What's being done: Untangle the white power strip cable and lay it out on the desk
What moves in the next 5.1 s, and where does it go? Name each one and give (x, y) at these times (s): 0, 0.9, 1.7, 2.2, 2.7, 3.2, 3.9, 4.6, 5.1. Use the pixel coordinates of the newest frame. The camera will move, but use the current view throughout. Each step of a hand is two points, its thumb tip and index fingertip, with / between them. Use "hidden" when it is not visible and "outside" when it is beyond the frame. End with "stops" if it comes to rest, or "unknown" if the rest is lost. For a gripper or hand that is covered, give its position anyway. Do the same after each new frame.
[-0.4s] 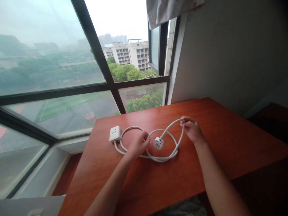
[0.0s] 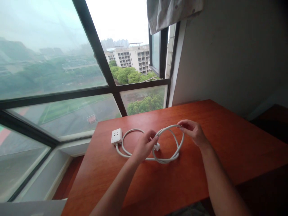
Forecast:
white power strip with cable: (153, 146) (152, 142) (152, 142) (153, 141) (151, 139) (150, 140) stops
left hand: (159, 137)/(158, 139) (170, 132)/(170, 131) (164, 135)/(165, 133) (164, 140)/(165, 140) (153, 142)/(151, 143) (151, 143)/(151, 138) (147, 148)/(148, 146) (147, 151)/(148, 148) (141, 145)/(143, 145)
right hand: (180, 129)/(178, 125) (175, 125)/(175, 119) (176, 128)/(173, 125) (180, 127)/(178, 122) (196, 120)/(194, 113) (206, 115)/(205, 107) (189, 119)/(187, 115) (184, 126)/(181, 122) (174, 123)/(172, 119)

